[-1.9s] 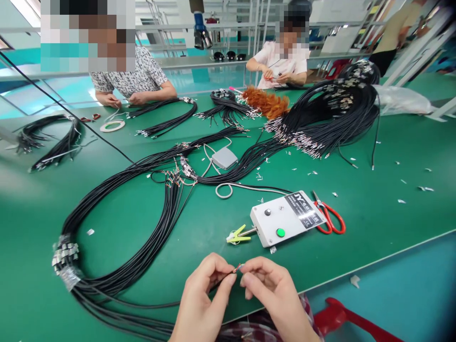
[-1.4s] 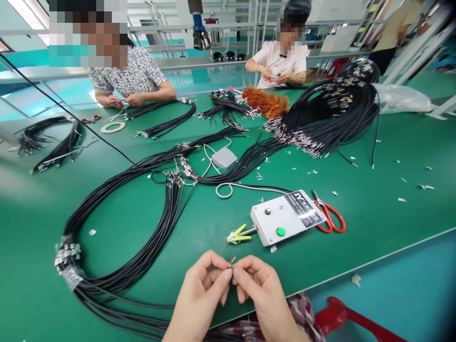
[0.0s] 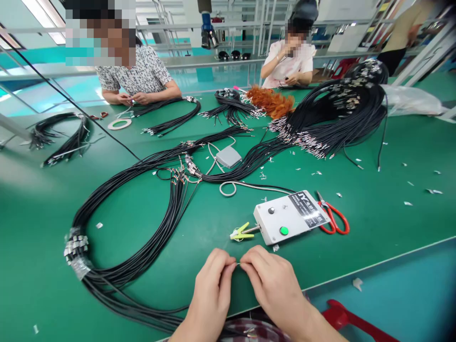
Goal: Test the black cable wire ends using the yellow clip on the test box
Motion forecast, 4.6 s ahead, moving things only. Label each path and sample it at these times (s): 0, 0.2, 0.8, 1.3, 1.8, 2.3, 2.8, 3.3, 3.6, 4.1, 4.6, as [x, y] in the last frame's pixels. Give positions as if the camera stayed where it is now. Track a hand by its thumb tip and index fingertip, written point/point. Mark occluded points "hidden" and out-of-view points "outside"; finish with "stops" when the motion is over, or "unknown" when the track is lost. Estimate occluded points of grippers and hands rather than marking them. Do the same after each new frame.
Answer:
black cable: [236, 264] [235, 263] [227, 241] [229, 238] [228, 237] [222, 240] [187, 205] stops
black cable: hidden hidden hidden hidden hidden hidden hidden [189, 312] [237, 279] [241, 269] [240, 268]
left hand: [230, 263]/[236, 275] [231, 261]/[233, 273] [223, 239]/[225, 249] [227, 235]/[227, 245] [228, 234]/[227, 244] [221, 236]/[220, 245] [133, 176]/[140, 183] [195, 316]/[196, 318] [230, 284]/[234, 289] [242, 269]/[243, 283] [242, 266]/[243, 266]
right hand: [248, 261]/[244, 269] [243, 262]/[241, 261] [246, 230]/[247, 236] [247, 230]/[248, 234] [265, 230]/[258, 224] [292, 248]/[286, 252] [279, 271]/[267, 276] [273, 273]/[262, 274] [257, 277]/[249, 274] [248, 277]/[247, 275] [249, 265]/[247, 267]

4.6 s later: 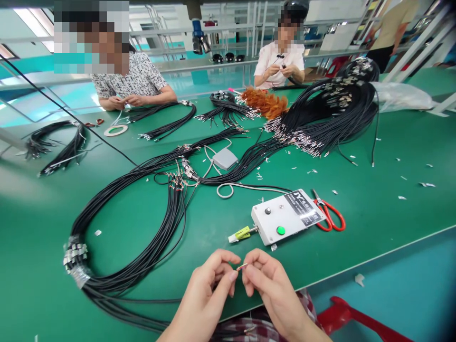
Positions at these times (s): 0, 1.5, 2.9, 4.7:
black cable: [237, 270] [227, 256] [226, 239] hidden
left hand: [239, 267]/[240, 267] [226, 255]/[226, 270] [226, 238]/[225, 248] outside/[197, 336]
right hand: [246, 266]/[244, 269] [241, 250]/[241, 245] [291, 250]/[288, 258] [239, 276]/[230, 282]

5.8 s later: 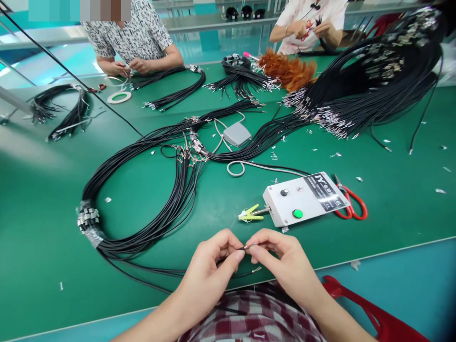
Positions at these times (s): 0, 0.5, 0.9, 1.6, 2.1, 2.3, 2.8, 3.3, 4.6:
black cable: [242, 249] [250, 247] [241, 243] [235, 223] [237, 217] [237, 218] [237, 218] [190, 200] [218, 187]
black cable: [249, 273] [249, 273] [249, 273] [249, 273] [249, 273] [249, 273] [249, 273] hidden [249, 250]
left hand: [244, 251]/[243, 261] [253, 242]/[251, 249] [239, 238]/[242, 247] [235, 218]/[231, 227] [238, 214]/[235, 222] [238, 214]/[235, 223] [236, 216]/[234, 223] [186, 186]/[182, 194] [244, 251]/[248, 269]
right hand: [247, 247]/[247, 251] [244, 244]/[250, 255] [256, 242]/[251, 250] [257, 213]/[253, 213] [260, 212]/[256, 217] [257, 216]/[254, 214] [308, 230]/[299, 229] [260, 274]/[256, 274] [259, 241]/[253, 249]

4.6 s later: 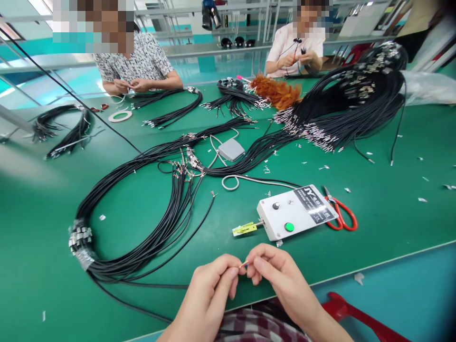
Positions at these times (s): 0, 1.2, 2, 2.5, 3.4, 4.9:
black cable: [241, 267] [230, 262] [232, 262] [223, 244] [231, 234] [213, 236]
left hand: [237, 267]/[242, 287] [231, 259]/[239, 253] [238, 253]/[230, 266] [231, 237]/[224, 248] [234, 229]/[230, 239] [222, 245]/[219, 241]
right hand: [252, 257]/[246, 266] [236, 259]/[234, 264] [245, 263]/[239, 257] [250, 229]/[244, 224] [251, 224]/[250, 229] [284, 263]/[277, 270]

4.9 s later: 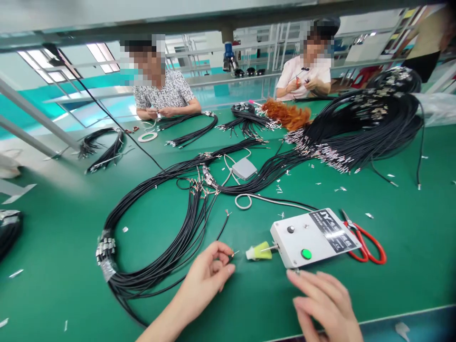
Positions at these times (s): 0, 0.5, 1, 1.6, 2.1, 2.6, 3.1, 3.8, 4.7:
black cable: hidden hidden [239, 310] [259, 292] [248, 288] [253, 301] [250, 295] [251, 297] [242, 267]
left hand: [237, 268]/[233, 263] [188, 204]/[180, 200] [208, 314]/[205, 326] [256, 291]/[261, 307] [247, 291]/[254, 293] [256, 303]/[259, 319] [260, 298]/[253, 308] [252, 289]/[251, 301] [243, 260]/[240, 273]

